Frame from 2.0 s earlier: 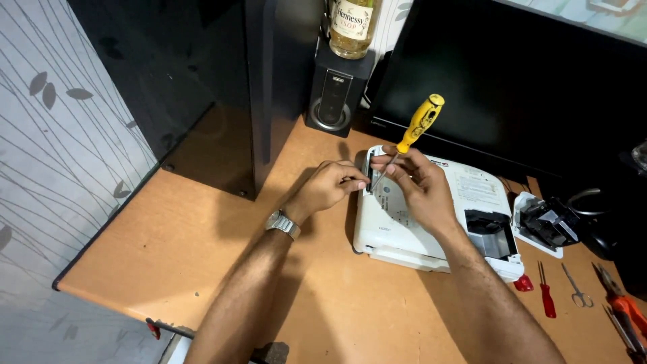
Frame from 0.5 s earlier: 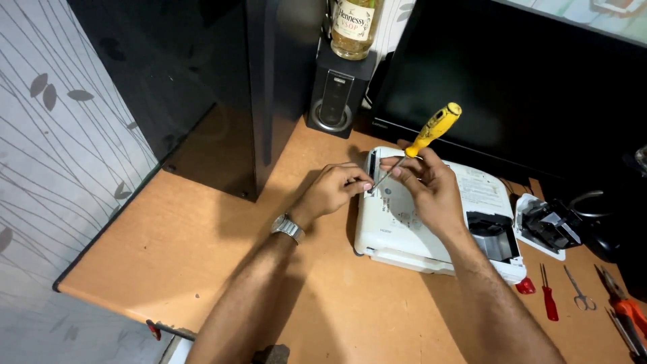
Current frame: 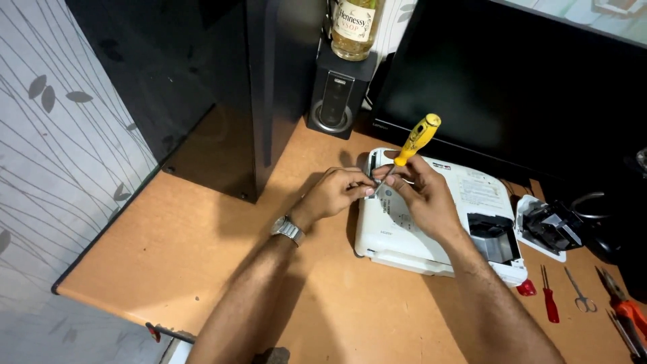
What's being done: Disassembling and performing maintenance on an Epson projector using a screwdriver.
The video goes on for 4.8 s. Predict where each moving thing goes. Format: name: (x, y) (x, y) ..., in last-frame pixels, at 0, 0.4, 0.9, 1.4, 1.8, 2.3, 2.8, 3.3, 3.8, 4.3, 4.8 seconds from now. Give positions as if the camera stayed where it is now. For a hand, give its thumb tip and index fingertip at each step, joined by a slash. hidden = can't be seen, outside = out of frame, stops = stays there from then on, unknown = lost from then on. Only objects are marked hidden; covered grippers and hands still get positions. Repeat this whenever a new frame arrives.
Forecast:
yellow-handled screwdriver: (408, 151) (400, 147) (411, 144) (418, 138) (434, 136) outside outside outside outside outside (545, 229)
left hand: (373, 190)/(376, 189) (374, 193)/(377, 191) (371, 183)/(372, 184) (370, 186)/(373, 187) (373, 188)/(375, 186) (384, 192)/(381, 183) (541, 216)/(544, 215) (516, 218)/(517, 211) (534, 220)/(527, 214) (536, 202)/(538, 201) (384, 172)/(387, 168)
right hand: (388, 180)/(384, 155) (380, 178)/(377, 160) (389, 177)/(393, 140) (397, 168)/(401, 131) (406, 163)/(416, 127) (605, 202)/outside outside outside outside (635, 243)/outside (544, 242)/(545, 239)

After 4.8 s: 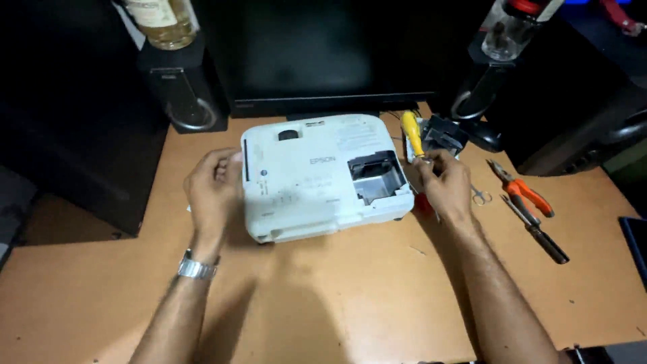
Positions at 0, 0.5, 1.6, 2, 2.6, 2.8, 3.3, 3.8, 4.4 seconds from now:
yellow-handled screwdriver: (418, 150) (411, 176) hidden hidden hidden hidden hidden hidden hidden
dark rectangular air filter: hidden (240, 159) (240, 159) (240, 159) (241, 163) (241, 163) (245, 163) (243, 163) (229, 141)
left hand: (237, 157)/(239, 151) (223, 178)/(228, 173) (227, 183)/(236, 175) (227, 164)/(231, 166) (238, 150)/(231, 161) (238, 152)/(230, 159) (242, 156)/(240, 158) (249, 151)/(242, 157) (235, 122)/(226, 133)
right hand: (419, 161)/(422, 158) (413, 199)/(417, 194) (412, 208)/(418, 202) (414, 197)/(420, 197) (414, 200)/(416, 198) stops

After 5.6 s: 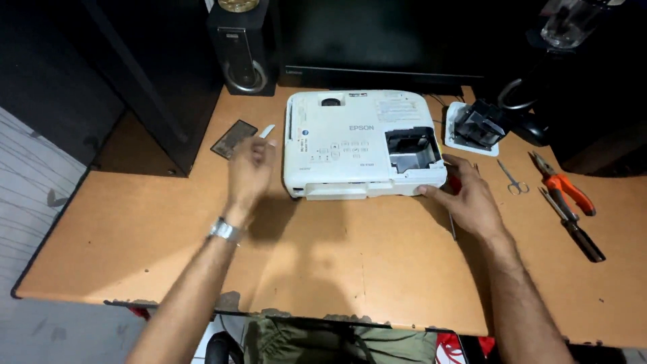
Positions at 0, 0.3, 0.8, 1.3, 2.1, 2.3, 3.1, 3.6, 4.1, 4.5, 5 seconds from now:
left hand: (274, 142)/(267, 145) (296, 138)/(287, 137) (304, 113)/(287, 120) (302, 120)/(284, 128) (280, 134)/(280, 135) (281, 125)/(279, 128) (294, 99)/(285, 105) (344, 131)/(325, 102) (420, 190)/(413, 177) (397, 151)/(396, 134) (307, 109)/(292, 123)
right hand: (416, 186)/(444, 155) (408, 181)/(436, 157) (429, 155)/(454, 143) (421, 164)/(447, 151) (412, 180)/(438, 167) (428, 157)/(441, 155) (424, 128)/(427, 128) (423, 144)/(427, 132) (425, 130)/(431, 118) (413, 121)/(428, 134) (404, 119)/(431, 140)

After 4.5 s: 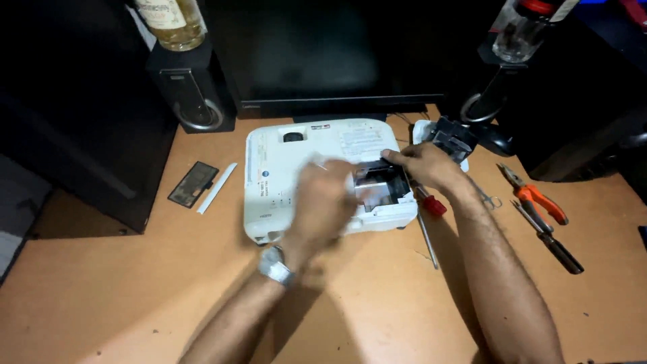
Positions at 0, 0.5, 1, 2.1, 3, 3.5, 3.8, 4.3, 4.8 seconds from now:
white Epson projector: (328, 180) (327, 180) (315, 167) (327, 179) (318, 185) (317, 189) stops
yellow-handled screwdriver: (416, 195) (416, 195) (416, 195) (416, 195) (416, 195) (416, 195) (416, 195) (404, 189) (415, 172)
left hand: (363, 186)/(360, 169) (265, 149)/(253, 161) (245, 148)/(238, 146) (171, 153)/(226, 162) (224, 150)/(239, 153) (227, 153)/(228, 130) (237, 153)/(241, 136) (285, 169)/(291, 165) (328, 192)/(334, 187)
right hand: (376, 152)/(395, 160) (366, 151)/(398, 165) (366, 118)/(388, 148) (442, 142)/(401, 136) (397, 145)/(384, 129) (380, 143)/(375, 130) (394, 128)/(378, 128) (400, 187)/(410, 179) (405, 169)/(423, 162)

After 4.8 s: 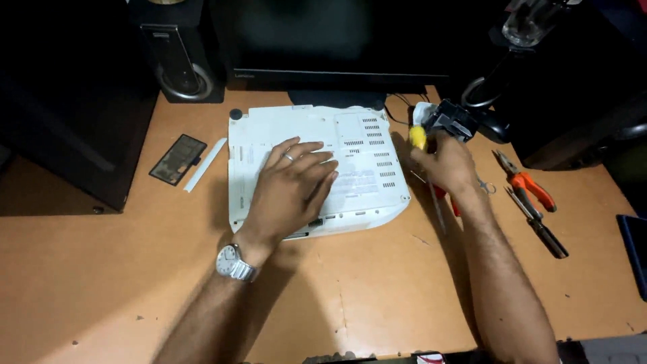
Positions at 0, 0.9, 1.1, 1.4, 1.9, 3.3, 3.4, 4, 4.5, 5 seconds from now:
yellow-handled screwdriver: (424, 157) (439, 159) (436, 162) (435, 168) (432, 162) (429, 162) (425, 156) (437, 151) (439, 144) (491, 127)
left hand: (334, 174)/(339, 169) (386, 202)/(383, 208) (383, 203)/(382, 208) (382, 205)/(380, 211) (389, 201)/(386, 206) (390, 204)/(380, 211) (388, 203)/(381, 209) (392, 202)/(392, 200) stops
right hand: (406, 152)/(424, 146) (429, 153)/(478, 120) (417, 157)/(470, 128) (398, 172)/(457, 140) (447, 159)/(453, 106) (447, 154)/(397, 169) (396, 180)/(393, 164) (397, 179)/(393, 180) (396, 181)/(395, 173) (423, 170)/(443, 130)

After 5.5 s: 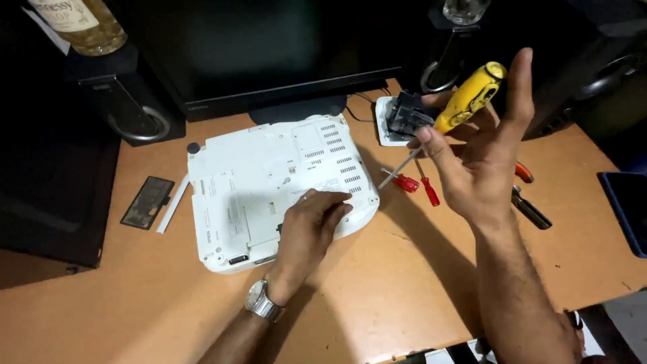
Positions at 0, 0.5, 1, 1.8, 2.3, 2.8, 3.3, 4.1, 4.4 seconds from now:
yellow-handled screwdriver: (451, 117) (524, 107) (523, 108) (446, 148) (424, 146) (396, 155) (405, 144) (397, 141) (395, 146)
left hand: (348, 207)/(349, 199) (369, 126)/(381, 127) (374, 120)/(386, 118) (380, 195)/(391, 186) (377, 190)/(378, 189) (376, 192)/(383, 189) (389, 188)/(384, 185) (384, 185)/(382, 189) (390, 185)/(372, 186)
right hand: (420, 126)/(525, 60) (502, 100)/(606, 70) (496, 104)/(593, 70) (422, 148)/(496, 110) (402, 150)/(457, 105) (390, 172)/(408, 113) (405, 143)/(392, 128) (392, 153)/(374, 140) (376, 176)/(381, 169)

